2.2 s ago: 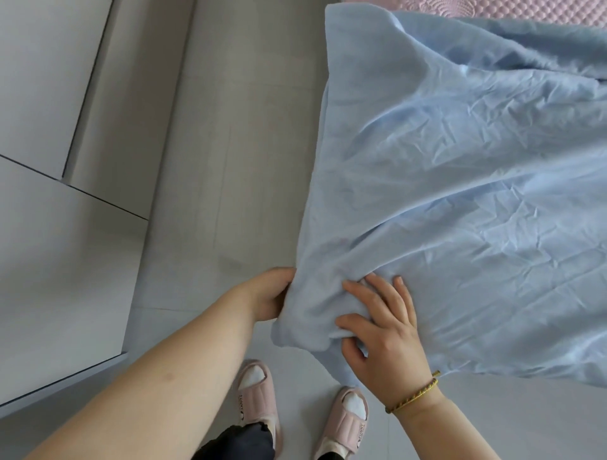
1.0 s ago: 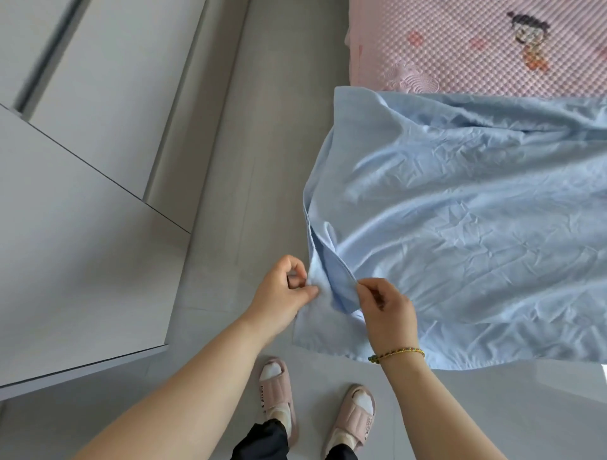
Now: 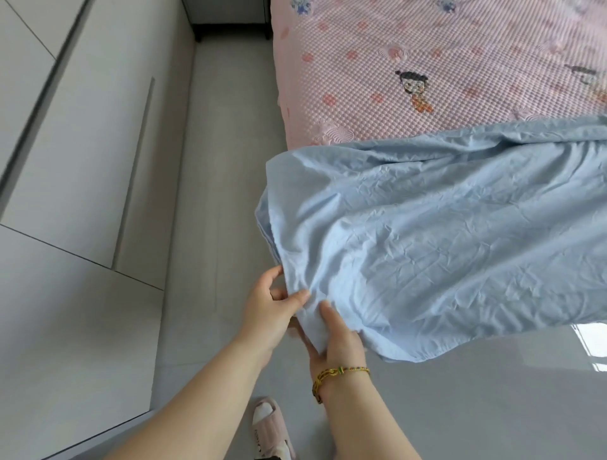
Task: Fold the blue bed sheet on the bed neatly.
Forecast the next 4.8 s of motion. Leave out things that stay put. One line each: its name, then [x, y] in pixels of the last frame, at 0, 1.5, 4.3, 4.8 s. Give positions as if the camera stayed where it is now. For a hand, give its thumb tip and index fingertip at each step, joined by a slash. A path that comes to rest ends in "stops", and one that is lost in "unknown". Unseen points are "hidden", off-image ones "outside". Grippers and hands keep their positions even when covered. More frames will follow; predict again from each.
light blue bed sheet: [441, 237] [439, 198] outside outside
left hand: [304, 284]/[293, 264] [275, 151]/[276, 130] unknown
right hand: [313, 303]/[311, 297] [370, 219]/[374, 229] unknown

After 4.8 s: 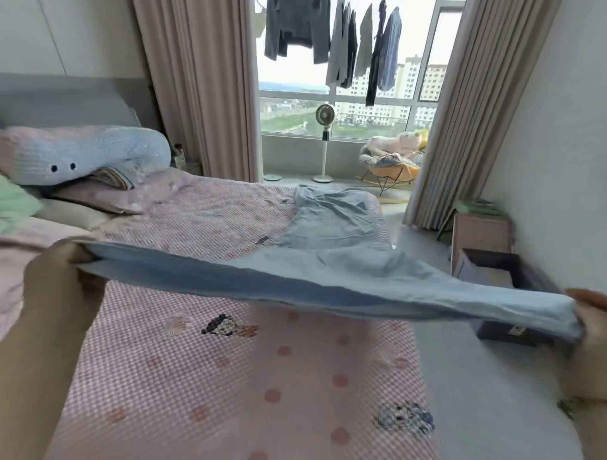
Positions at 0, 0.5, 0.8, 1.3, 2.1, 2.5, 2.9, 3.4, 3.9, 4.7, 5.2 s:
light blue bed sheet: [324, 269] [323, 314] [321, 299] [324, 285] [338, 289] [337, 291] [338, 292] [339, 291] [334, 290] [344, 273] [332, 251]

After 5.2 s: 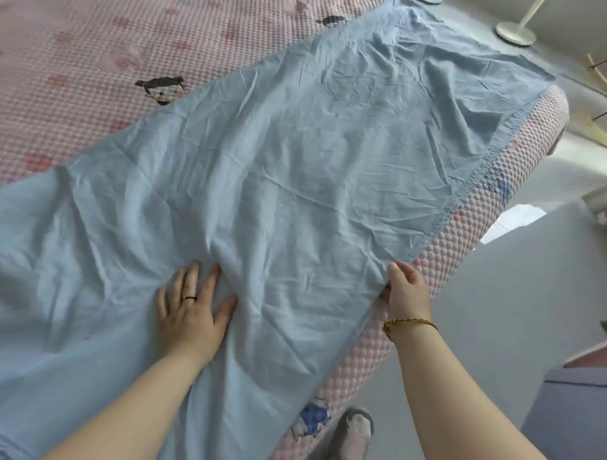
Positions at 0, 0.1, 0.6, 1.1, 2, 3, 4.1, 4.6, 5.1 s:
light blue bed sheet: [247, 209] [259, 202] [280, 210] [144, 279] outside [232, 206] [244, 218] [246, 229] [277, 224]
left hand: [229, 299]/[211, 254] [243, 282]/[220, 247] [232, 273]/[210, 290] outside outside [224, 369]/[204, 384] [271, 301]/[275, 300] [108, 443]/outside [266, 346]/[225, 334]
right hand: [386, 258]/[389, 257] [397, 241]/[406, 243] [412, 222]/[437, 199] [23, 394]/[28, 343] outside [182, 311]/[145, 259] [212, 204]/[213, 207] [258, 270]/[258, 272] [267, 243]/[268, 242]

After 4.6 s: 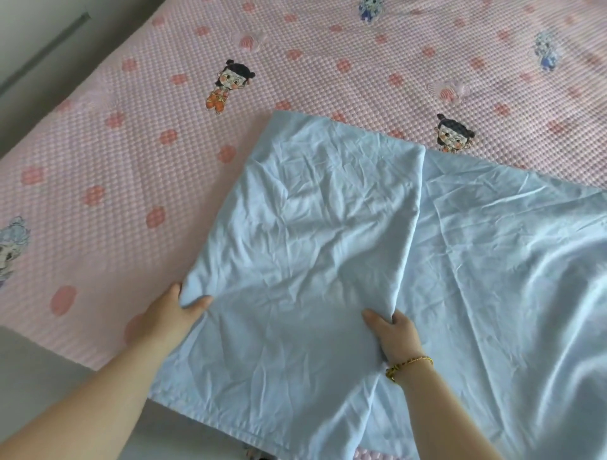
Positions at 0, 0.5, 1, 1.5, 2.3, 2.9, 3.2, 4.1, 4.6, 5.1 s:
light blue bed sheet: [389, 285] [413, 307] [549, 331] outside outside outside outside outside outside outside
left hand: [211, 291]/[189, 289] [312, 361]/[303, 320] outside/[566, 443] outside outside outside outside outside [600, 282]/[551, 256] [574, 278]/[542, 255]
right hand: [362, 313]/[362, 316] [390, 307]/[390, 307] outside/[598, 421] outside outside outside outside outside outside outside

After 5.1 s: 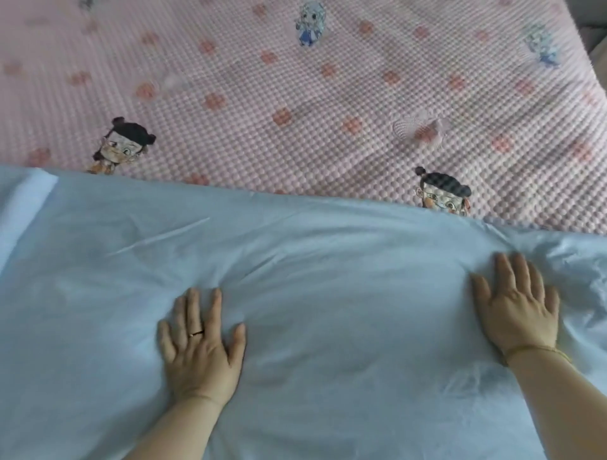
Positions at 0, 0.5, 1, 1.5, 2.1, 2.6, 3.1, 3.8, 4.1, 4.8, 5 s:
light blue bed sheet: [303, 332] [113, 368] outside outside outside outside [204, 421] outside outside outside outside
left hand: [239, 325]/[218, 294] [48, 330]/[74, 318] outside outside outside unknown
right hand: [472, 269]/[496, 250] [255, 358]/[269, 312] outside/[7, 270] outside outside outside [233, 359]/[266, 332] outside outside outside [225, 375]/[228, 383]

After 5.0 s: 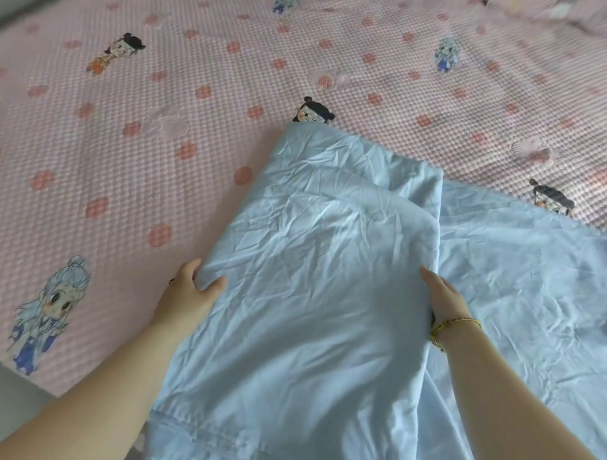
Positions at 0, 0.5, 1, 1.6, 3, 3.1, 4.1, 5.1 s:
light blue bed sheet: [379, 304] [390, 261] [397, 254] [442, 280] [447, 334] [453, 346] [454, 356] [383, 297]
left hand: [232, 275]/[208, 262] [245, 249]/[228, 239] [300, 166]/[284, 168] [429, 192]/[419, 187] [420, 315]/[425, 280] [416, 335]/[421, 296] [403, 356]/[404, 318] [253, 248]/[232, 227]
right hand: [416, 267]/[412, 275] [440, 200]/[434, 209] [434, 204]/[430, 207] [443, 303]/[436, 307] outside outside outside [367, 329]/[387, 288]

